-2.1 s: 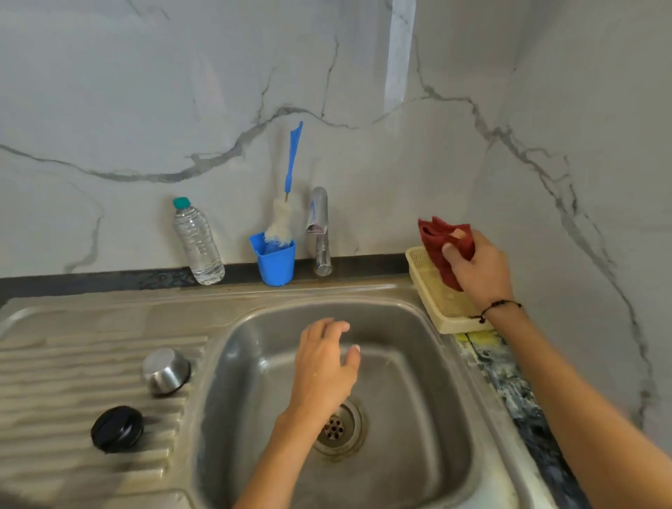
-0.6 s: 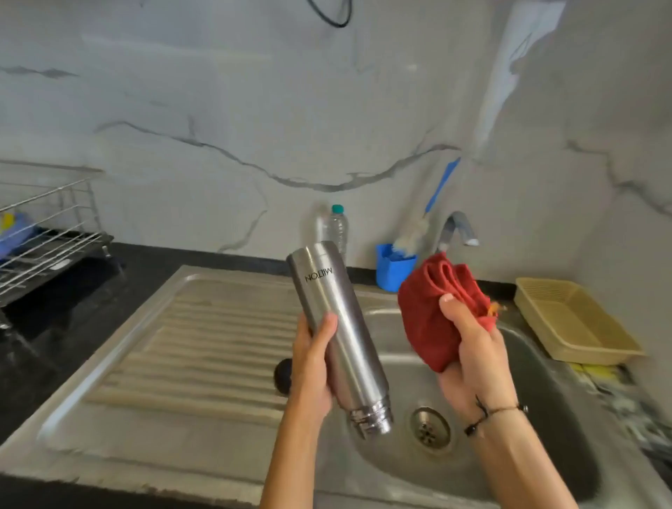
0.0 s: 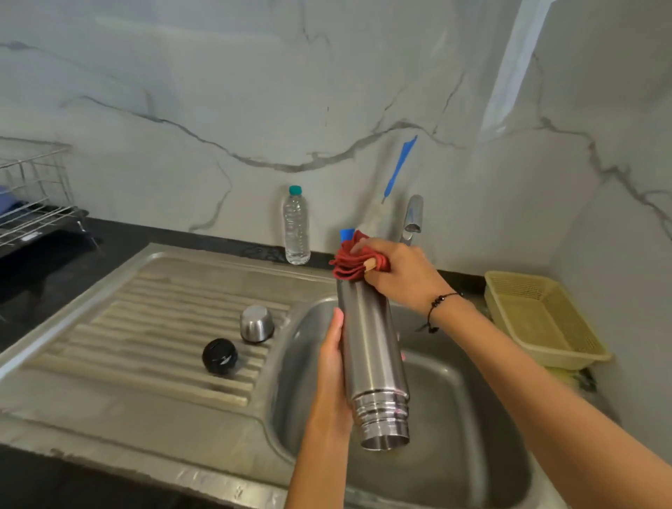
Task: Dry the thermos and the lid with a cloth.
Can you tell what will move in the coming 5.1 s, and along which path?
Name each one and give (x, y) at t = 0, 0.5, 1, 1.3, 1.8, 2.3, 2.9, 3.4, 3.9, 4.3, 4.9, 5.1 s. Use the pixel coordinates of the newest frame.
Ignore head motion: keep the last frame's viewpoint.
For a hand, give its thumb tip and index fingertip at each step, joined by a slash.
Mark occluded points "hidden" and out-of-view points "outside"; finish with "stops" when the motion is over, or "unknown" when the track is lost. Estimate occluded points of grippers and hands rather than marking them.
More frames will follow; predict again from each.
red cloth: (355, 259) (340, 281) (329, 353) (358, 240) (336, 291) (369, 333) (338, 279) (358, 349) (346, 268) (348, 355) (353, 251) (351, 262)
steel thermos body: (371, 346) (345, 327) (325, 312) (337, 321) (340, 331) (334, 324) (345, 330) (339, 322) (348, 333) (333, 323) (353, 325) (351, 326)
right hand: (366, 271)/(350, 253) (346, 288)/(336, 280) (341, 363)/(318, 359) (367, 258)/(350, 237) (342, 309)/(318, 284) (382, 343)/(348, 317) (350, 288)/(328, 266) (379, 361)/(340, 339) (361, 282)/(339, 257) (365, 379)/(334, 344) (372, 256)/(348, 234) (365, 272)/(345, 249)

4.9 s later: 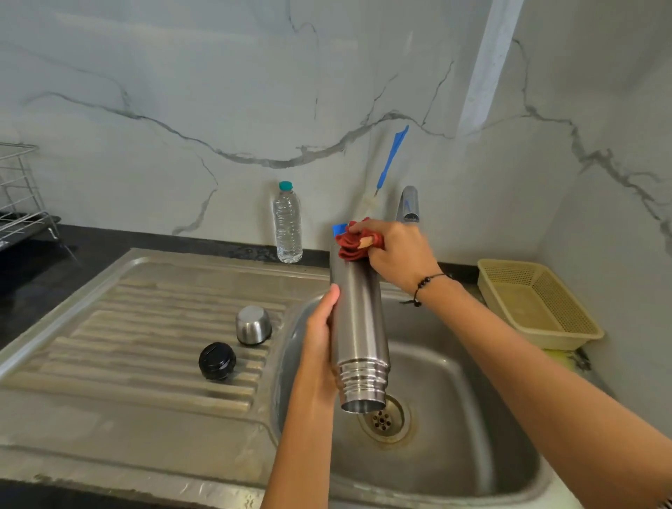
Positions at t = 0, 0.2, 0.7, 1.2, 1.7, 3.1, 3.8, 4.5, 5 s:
red cloth: (355, 242) (353, 254) (361, 342) (351, 237) (344, 314) (361, 342) (346, 301) (360, 247) (352, 332)
steel thermos body: (358, 318) (356, 319) (335, 311) (352, 316) (330, 300) (342, 309) (343, 327) (361, 316) (331, 310)
left hand: (344, 285)/(371, 299) (341, 287)/(368, 293) (322, 295)/(360, 305) (337, 277)/(362, 293) (324, 291)/(361, 295) (334, 293)/(370, 310) (328, 292)/(359, 291) (345, 284)/(364, 293) (323, 293)/(363, 303)
right hand: (374, 247)/(348, 225) (369, 263)/(346, 241) (384, 356)/(350, 331) (363, 243)/(339, 224) (349, 324)/(325, 306) (381, 355)/(347, 333) (347, 310)/(327, 285) (378, 258)/(351, 230) (365, 346)/(332, 313)

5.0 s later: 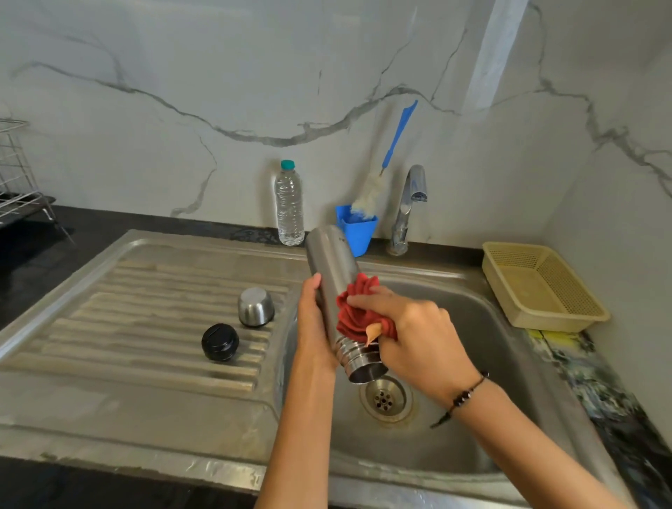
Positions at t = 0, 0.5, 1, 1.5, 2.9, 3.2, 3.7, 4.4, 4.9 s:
red cloth: (360, 312) (375, 221) (353, 277) (387, 287) (363, 325) (367, 326) (413, 332) (387, 312) (406, 299)
steel thermos body: (337, 291) (355, 295) (346, 305) (346, 298) (325, 263) (321, 268) (340, 274) (326, 268) (325, 261)
left hand: (329, 273)/(371, 284) (335, 260)/(367, 271) (327, 268)/(362, 262) (325, 263)/(368, 269) (341, 270)/(325, 261) (335, 267)/(326, 266) (342, 266)/(362, 274) (342, 265)/(362, 271) (335, 266)/(344, 265)
right hand: (374, 326)/(340, 293) (399, 229)/(364, 200) (355, 288)/(329, 260) (401, 287)/(370, 260) (372, 375)/(350, 339) (387, 341)/(355, 309) (419, 343)/(396, 295) (400, 321)/(374, 286) (430, 319)/(396, 275)

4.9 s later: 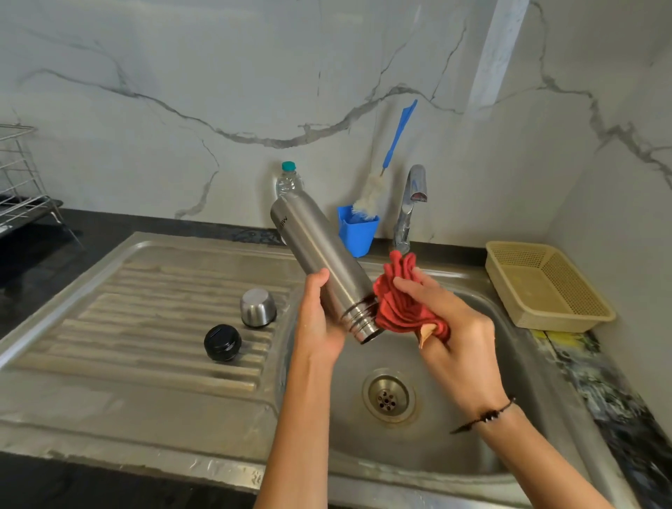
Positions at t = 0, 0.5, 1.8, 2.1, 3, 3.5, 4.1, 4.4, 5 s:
red cloth: (403, 300) (388, 315) (398, 319) (407, 315) (410, 331) (426, 249) (388, 229) (423, 253) (388, 213)
steel thermos body: (324, 262) (322, 268) (322, 278) (324, 273) (325, 283) (362, 300) (380, 318) (383, 303) (378, 308)
left hand: (334, 267)/(344, 266) (332, 260)/(358, 269) (315, 262)/(344, 263) (317, 264)/(338, 265) (317, 269)/(342, 268) (369, 275)/(356, 270) (394, 296)/(381, 272) (394, 281)/(386, 266) (383, 270)/(374, 253)
right hand: (428, 320)/(393, 277) (409, 327)/(377, 293) (407, 325)/(379, 291) (414, 323)/(388, 287) (414, 345)/(387, 299) (446, 259)/(418, 222) (411, 243)/(380, 213) (419, 268)/(400, 234) (407, 219)/(375, 187)

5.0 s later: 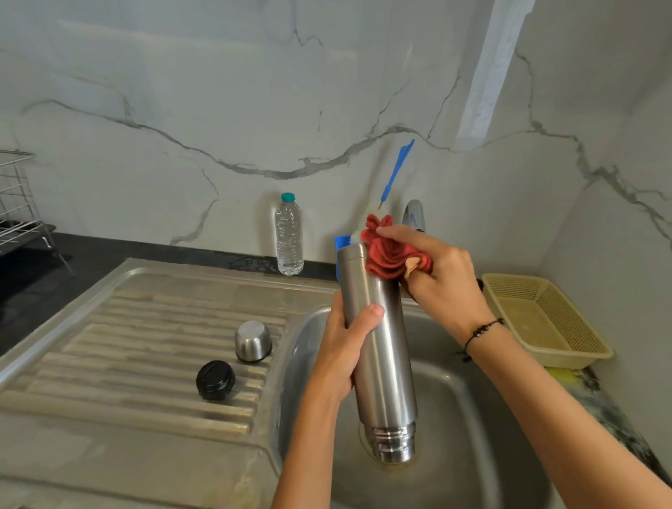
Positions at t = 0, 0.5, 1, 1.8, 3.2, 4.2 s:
red cloth: (391, 254) (415, 263) (391, 271) (355, 303) (398, 294) (390, 276)
steel thermos body: (379, 348) (391, 361) (376, 373) (368, 383) (374, 325) (356, 364)
left hand: (385, 310)/(374, 289) (382, 305)/(389, 311) (379, 308)/(380, 295) (408, 331)/(384, 303) (428, 328)/(373, 284) (386, 337)/(348, 289)
right hand: (409, 261)/(377, 228) (420, 270)/(394, 241) (410, 281)/(374, 249) (388, 311)/(336, 299) (422, 302)/(386, 274) (385, 284)/(370, 255)

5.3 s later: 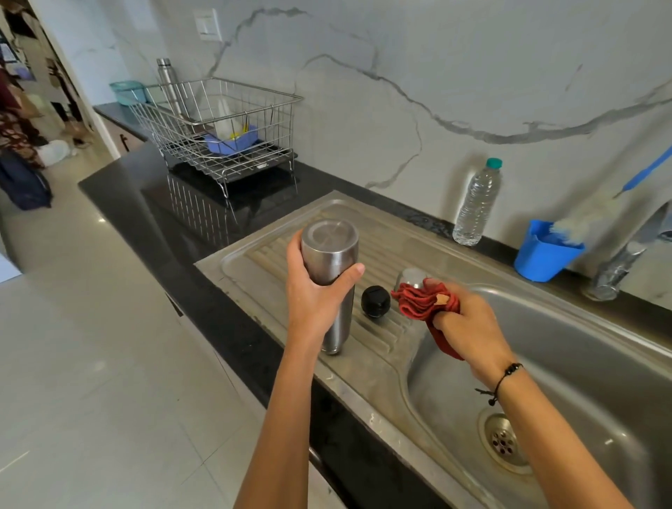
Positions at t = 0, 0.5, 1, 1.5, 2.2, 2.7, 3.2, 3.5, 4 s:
red cloth: (425, 305) (421, 310) (424, 313) (495, 346) (550, 318) (525, 310) (527, 309) (504, 308) (536, 319)
black thermos stopper lid: (375, 301) (375, 301) (375, 301) (375, 301) (475, 289) (484, 303) (494, 318) (500, 316) (510, 311)
left hand: (366, 268)/(312, 226) (364, 274)/(310, 231) (376, 250)/(318, 200) (401, 307)/(385, 279) (463, 271)/(468, 277) (506, 279)/(530, 293) (500, 290)/(512, 313) (475, 277)/(495, 290) (499, 280)/(507, 305)
right hand: (438, 311)/(414, 284) (438, 320)/(410, 287) (437, 321)/(417, 286) (509, 362)/(494, 323) (560, 335)/(557, 287) (548, 348)/(534, 285) (547, 337)/(538, 278) (528, 328)/(504, 287) (561, 321)/(548, 329)

